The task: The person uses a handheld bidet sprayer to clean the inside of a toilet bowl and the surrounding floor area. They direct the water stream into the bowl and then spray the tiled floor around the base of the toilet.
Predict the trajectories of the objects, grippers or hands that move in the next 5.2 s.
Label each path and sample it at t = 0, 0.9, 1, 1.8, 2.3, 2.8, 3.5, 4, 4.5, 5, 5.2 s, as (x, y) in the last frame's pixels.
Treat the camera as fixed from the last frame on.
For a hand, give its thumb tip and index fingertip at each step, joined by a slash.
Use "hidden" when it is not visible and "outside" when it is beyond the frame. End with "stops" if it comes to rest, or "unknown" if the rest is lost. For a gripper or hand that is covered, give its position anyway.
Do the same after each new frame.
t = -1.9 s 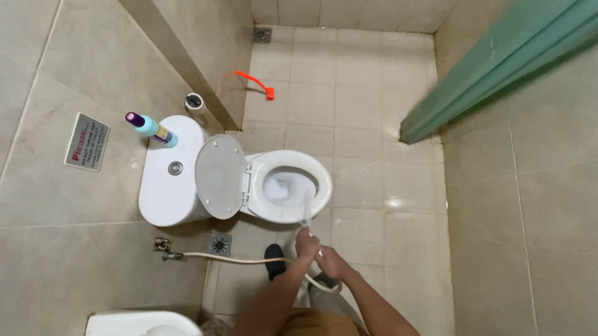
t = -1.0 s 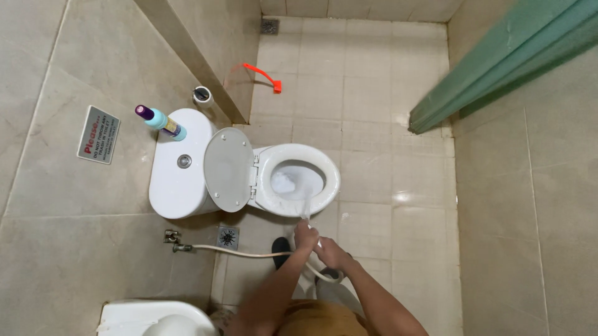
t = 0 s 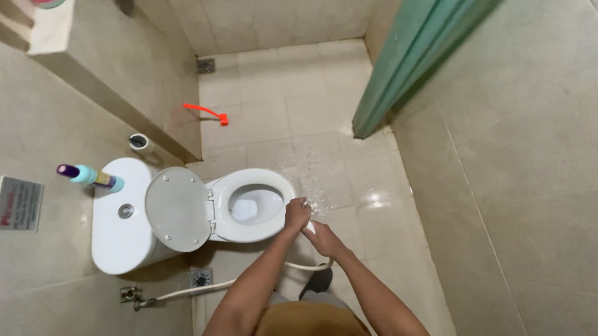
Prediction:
white handheld bidet sprayer with hose: (309, 223) (292, 182) (277, 179) (199, 115) (172, 124) (174, 126) (183, 115) (182, 103) (190, 104) (190, 105) (183, 95)
left hand: (307, 206)/(305, 198) (287, 174)/(281, 164) (277, 172)/(270, 162) (196, 105)/(173, 92) (166, 116)/(135, 105) (169, 115)/(140, 103) (181, 105)/(154, 91) (181, 96)/(154, 78) (188, 93)/(161, 76) (186, 93)/(159, 75) (181, 85)/(153, 67)
right hand: (303, 228)/(304, 229) (290, 195)/(289, 192) (283, 191)/(280, 186) (214, 132)/(206, 129) (196, 140)/(188, 139) (198, 142)/(191, 138) (204, 135)/(196, 129) (204, 126)/(196, 124) (206, 121)/(198, 118) (205, 121)/(196, 114) (202, 117)/(196, 113)

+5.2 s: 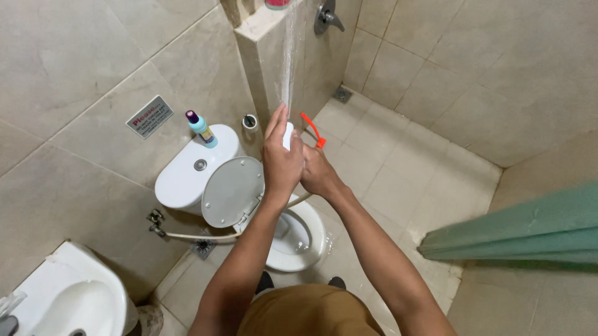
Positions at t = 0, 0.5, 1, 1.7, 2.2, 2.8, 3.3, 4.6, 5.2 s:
white handheld bidet sprayer with hose: (290, 138) (286, 145) (276, 149) (277, 144) (279, 151) (279, 141) (275, 123) (271, 116) (267, 104)
left hand: (293, 134)/(285, 109) (289, 142)/(281, 118) (274, 141)/(263, 123) (276, 138)/(266, 119) (277, 143)/(267, 126) (276, 135)/(268, 116) (274, 115)/(267, 98) (267, 104)/(261, 89) (264, 95)/(259, 79)
right hand: (290, 161)/(289, 154) (292, 168)/(288, 161) (279, 167)/(285, 162) (279, 167)/(285, 161) (281, 169)/(291, 162) (279, 165)/(287, 159) (276, 144)/(285, 140) (267, 134)/(285, 131) (266, 127)/(283, 122)

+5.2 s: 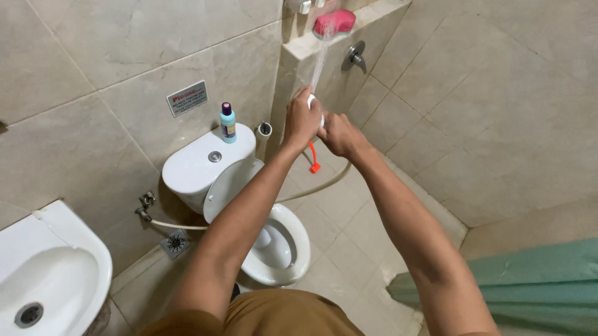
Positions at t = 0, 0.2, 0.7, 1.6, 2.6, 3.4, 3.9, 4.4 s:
white handheld bidet sprayer with hose: (315, 107) (316, 107) (321, 108) (313, 110) (307, 111) (313, 129) (318, 131) (326, 123)
left hand: (314, 99)/(312, 85) (315, 99)/(311, 87) (320, 99)/(319, 85) (311, 100)/(306, 85) (306, 103)/(302, 84) (310, 121)/(308, 105) (318, 123)/(314, 108) (325, 118)/(323, 101)
right hand: (312, 125)/(324, 127) (311, 125)/(322, 127) (317, 126)/(327, 126) (312, 126)/(320, 124) (306, 131)/(312, 124) (310, 146)/(324, 144) (318, 147)/(326, 141) (322, 142)/(333, 142)

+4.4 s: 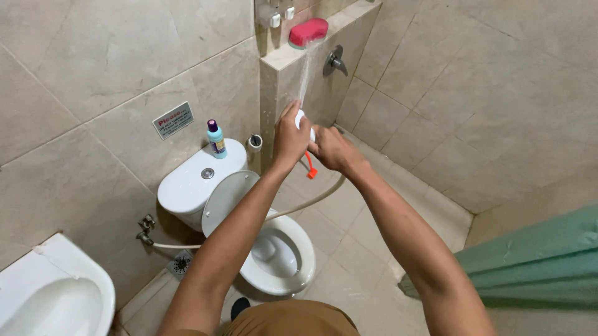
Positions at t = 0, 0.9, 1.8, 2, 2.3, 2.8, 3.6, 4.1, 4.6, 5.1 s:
white handheld bidet sprayer with hose: (304, 124) (321, 135) (336, 136) (320, 140) (286, 143) (265, 181) (267, 221) (290, 242) (296, 286) (311, 316)
left hand: (302, 119)/(299, 102) (320, 125)/(318, 111) (334, 131)/(334, 118) (318, 133)/(318, 118) (283, 137)/(280, 123) (260, 175)/(255, 161) (264, 216)/(257, 207) (285, 236)/(278, 228) (289, 279)/(281, 267) (306, 305)/(298, 293)
right hand: (302, 143)/(313, 143) (317, 145)/(325, 148) (331, 153)/(338, 154) (317, 150)/(327, 152) (285, 162)/(295, 160) (265, 193)/(274, 187) (272, 237)/(286, 228) (297, 255)/(307, 252) (300, 304)/(306, 296) (313, 330)/(309, 325)

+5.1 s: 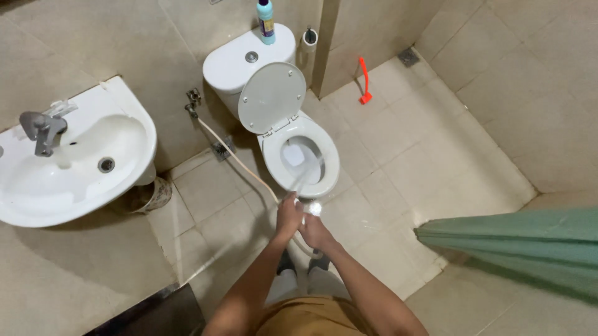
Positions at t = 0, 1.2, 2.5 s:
left hand: (298, 201)/(295, 190) (292, 208)/(288, 205) (294, 210)/(291, 208)
right hand: (297, 220)/(296, 217) (298, 228)/(303, 224) (297, 226)/(303, 226)

